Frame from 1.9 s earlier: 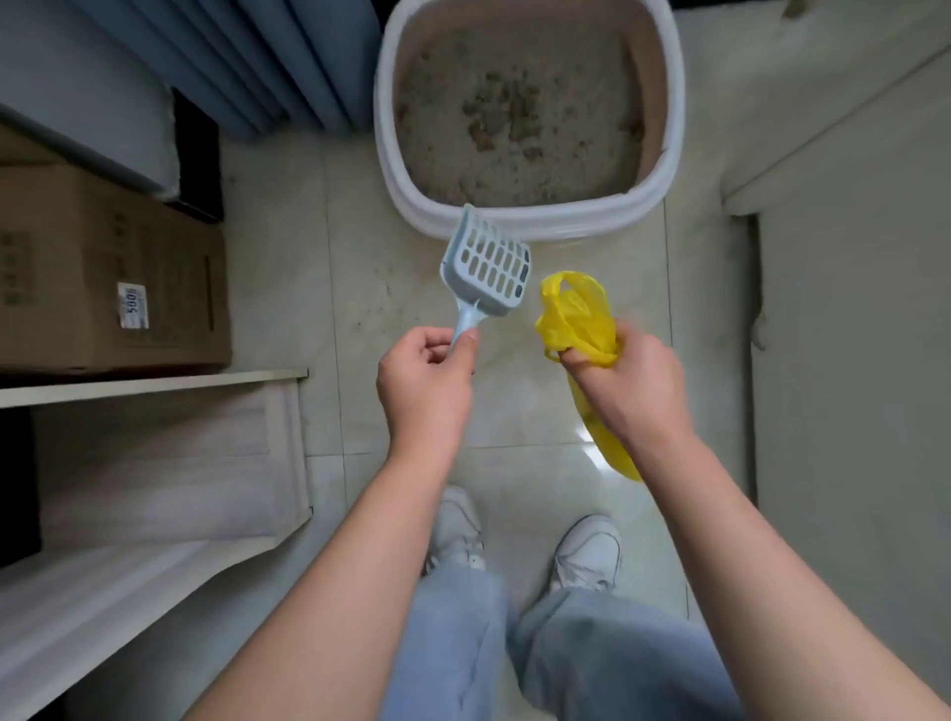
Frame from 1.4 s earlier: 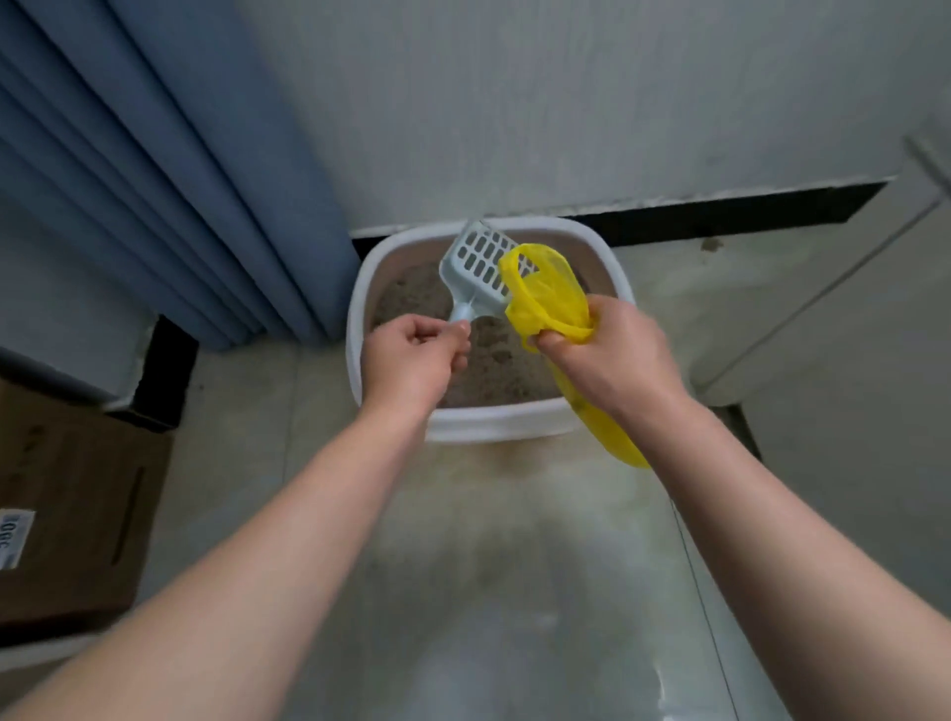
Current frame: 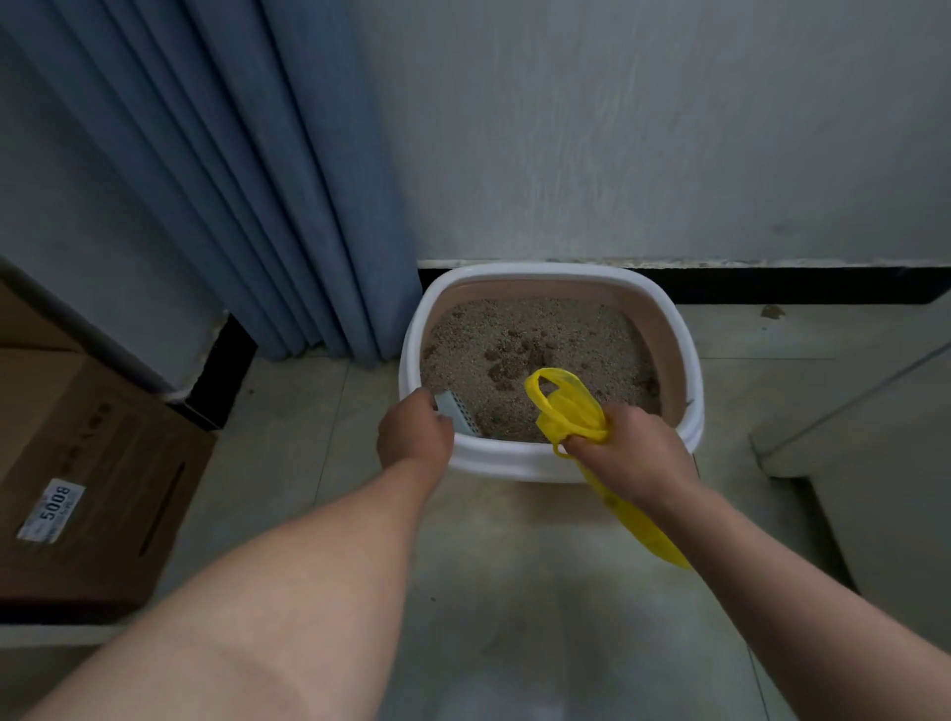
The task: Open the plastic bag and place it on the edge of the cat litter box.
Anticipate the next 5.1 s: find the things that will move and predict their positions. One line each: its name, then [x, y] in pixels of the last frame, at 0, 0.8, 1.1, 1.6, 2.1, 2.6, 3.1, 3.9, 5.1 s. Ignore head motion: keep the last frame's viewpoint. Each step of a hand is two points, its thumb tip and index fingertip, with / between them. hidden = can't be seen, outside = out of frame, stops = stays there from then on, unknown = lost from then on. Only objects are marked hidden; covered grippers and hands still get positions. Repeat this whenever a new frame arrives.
light blue litter scoop: [453, 413] [467, 421] [471, 427] stops
yellow plastic bag: [582, 431] [578, 430] [601, 425] [586, 448] [538, 399] [583, 415] [588, 411] [619, 442] [574, 393]
left hand: [437, 418]/[434, 413] [459, 427]/[436, 427] [470, 351]/[437, 346] [618, 341]/[574, 377] [518, 327]/[508, 331] [565, 350]/[538, 329] [551, 355]/[515, 349] [605, 457]/[554, 461] [560, 357]/[544, 327]
right hand: [565, 437]/[591, 440] [561, 438]/[588, 437] [573, 428]/[602, 436] [555, 386]/[574, 400] [559, 402]/[581, 387] [649, 392]/[626, 402] [643, 406]/[638, 384] [697, 376]/[694, 362] [681, 378]/[685, 399]

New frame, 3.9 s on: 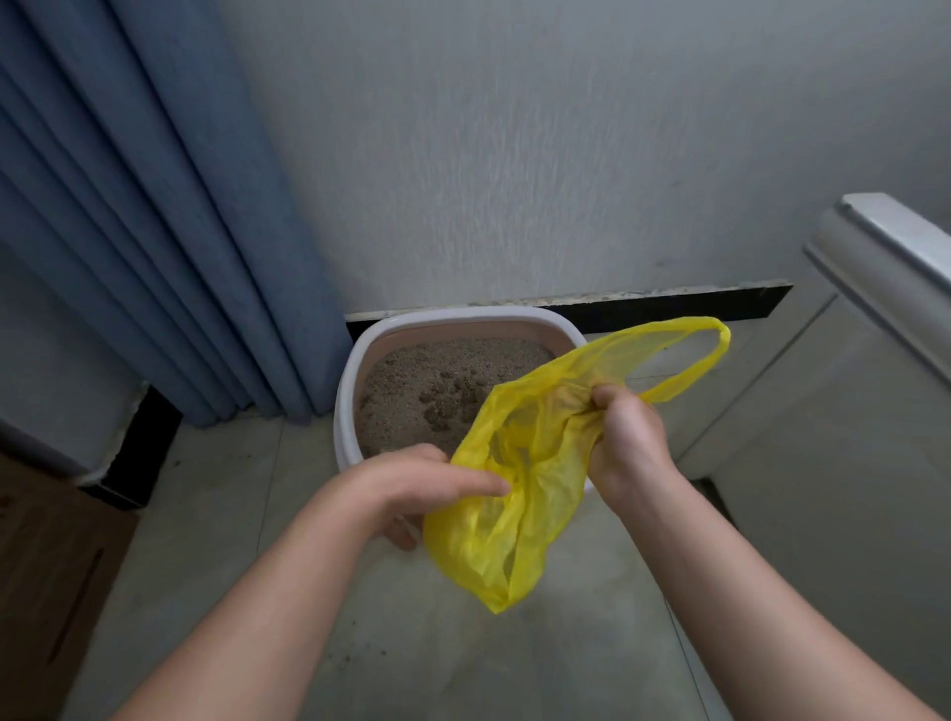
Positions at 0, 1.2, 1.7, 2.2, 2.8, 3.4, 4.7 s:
yellow plastic bag: [528, 468] [486, 430] [490, 430] [475, 485] [461, 560] [448, 592] [476, 620]
left hand: [513, 483]/[476, 493] [466, 399]/[452, 373] [375, 383]/[370, 377] [398, 414]/[393, 397] [429, 503]/[415, 513] [383, 622]/[378, 600] [455, 586]/[449, 599]
right hand: [587, 402]/[581, 390] [575, 405]/[581, 423] [590, 390]/[588, 397] [549, 454]/[545, 416] [512, 498]/[513, 503] [503, 578]/[488, 570] [504, 562]/[505, 566]

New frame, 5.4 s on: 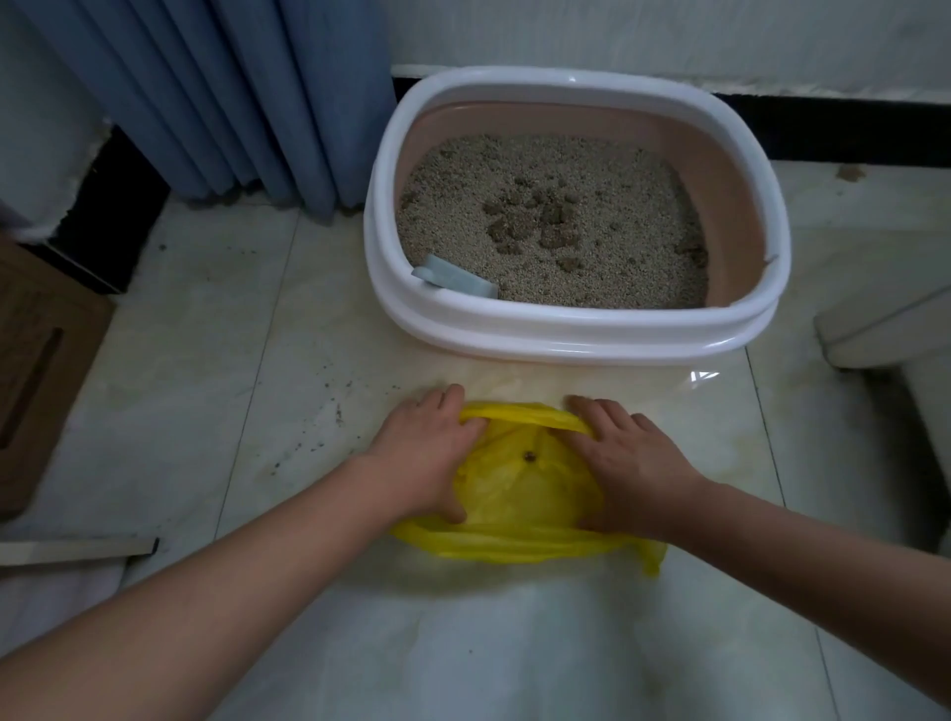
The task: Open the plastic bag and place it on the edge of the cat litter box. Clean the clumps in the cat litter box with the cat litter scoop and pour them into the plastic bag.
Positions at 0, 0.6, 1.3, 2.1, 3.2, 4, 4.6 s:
light blue litter scoop: [455, 277] [455, 277] [455, 277] [455, 277] [439, 279] [523, 261] [576, 255]
yellow plastic bag: [523, 488] [533, 468] [530, 457] [503, 451] stops
left hand: [464, 509]/[477, 428] [505, 461]/[502, 431] [485, 503]/[487, 396] [473, 389]/[458, 362] [417, 301]/[406, 268] [423, 310]/[408, 268] [455, 308]/[432, 291]
right hand: [576, 529]/[553, 426] [597, 491]/[574, 410] [580, 498]/[591, 395] [545, 437]/[538, 376] [412, 285]/[412, 273] [585, 241]/[573, 241] [654, 237]/[632, 248]

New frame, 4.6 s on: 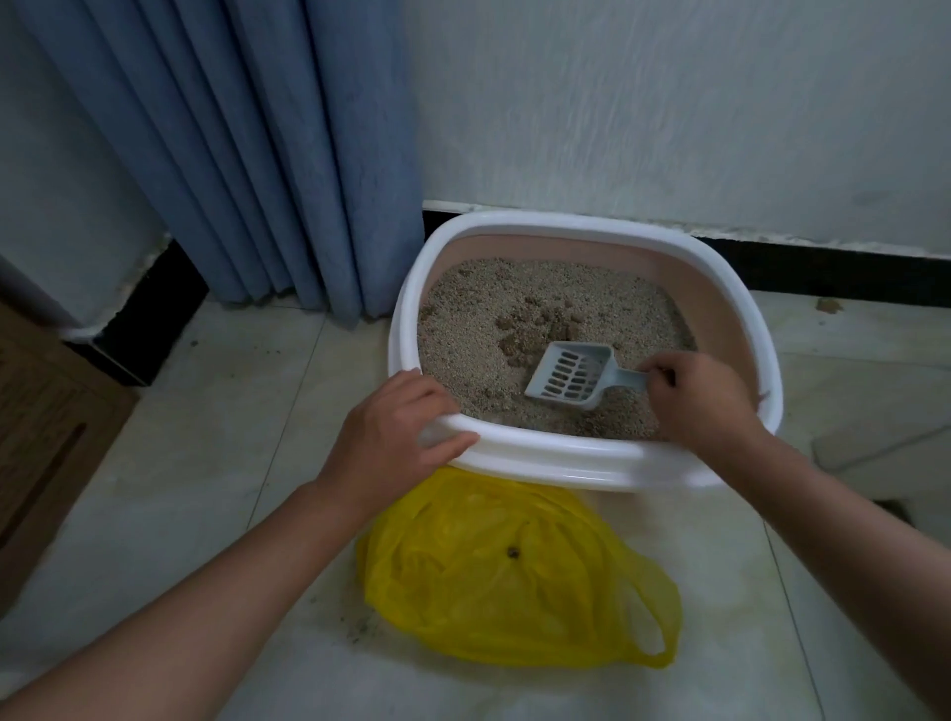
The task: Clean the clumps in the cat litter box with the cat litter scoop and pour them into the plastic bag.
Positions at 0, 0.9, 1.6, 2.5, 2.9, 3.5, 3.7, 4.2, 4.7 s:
light blue litter scoop: [582, 376] [611, 375] [588, 358] [534, 324] [492, 352] [485, 390] [480, 375] [536, 355] [542, 360]
right hand: [656, 370]/[636, 377] [647, 368]/[649, 372] [615, 357]/[622, 375] [561, 342]/[560, 327] [525, 361]/[517, 353] [517, 399]/[521, 407] [522, 393]/[521, 405] [586, 383]/[588, 390] [608, 397]/[610, 404]

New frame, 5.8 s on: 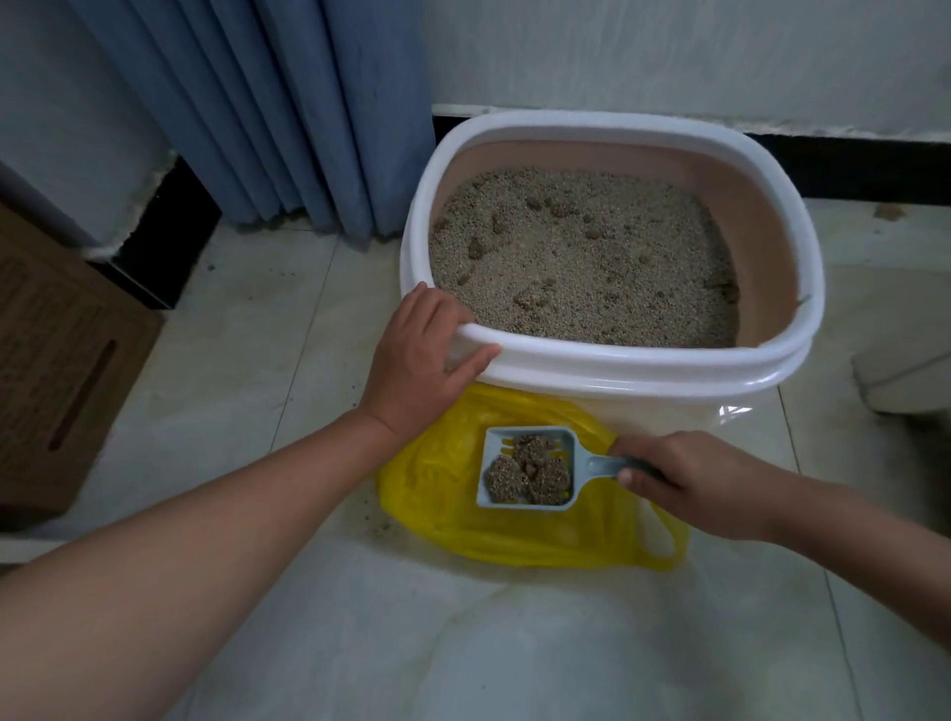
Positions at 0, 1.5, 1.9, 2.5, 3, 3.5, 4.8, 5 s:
light blue litter scoop: [544, 467] [522, 457] [558, 291] [565, 299] [498, 242] [493, 242] [562, 275] [537, 372]
right hand: [616, 474]/[623, 475] [601, 453]/[615, 467] [640, 310]/[642, 331] [595, 284]/[606, 300] [532, 239]/[544, 251] [527, 241]/[521, 241] [630, 299]/[635, 314] [610, 382]/[622, 392]

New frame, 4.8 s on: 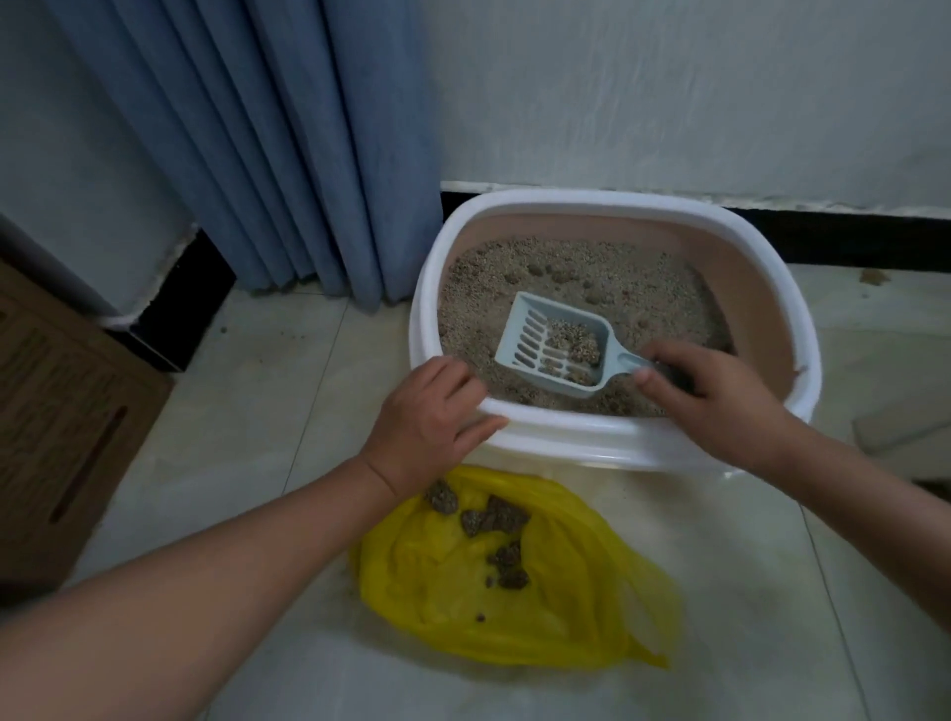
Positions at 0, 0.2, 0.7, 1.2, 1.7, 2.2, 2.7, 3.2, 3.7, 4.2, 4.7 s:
light blue litter scoop: [568, 349] [547, 447] [519, 576] [515, 553] [542, 473] [564, 388] [645, 407] [620, 327] [566, 275] [502, 295] [496, 329]
left hand: [499, 407]/[469, 399] [480, 404]/[466, 398] [501, 406]/[469, 394] [502, 406]/[468, 396] [494, 401]/[470, 398] [503, 409]/[473, 396] [508, 406]/[469, 399] stops
right hand: [635, 374]/[640, 388] [619, 460]/[631, 468] [584, 568]/[598, 566] [578, 543]/[616, 585] [614, 483]/[632, 499] [636, 420]/[638, 428] [681, 405]/[713, 420] [652, 321]/[671, 340] [597, 262]/[599, 262] [528, 287]/[520, 280] [529, 324]/[517, 323]

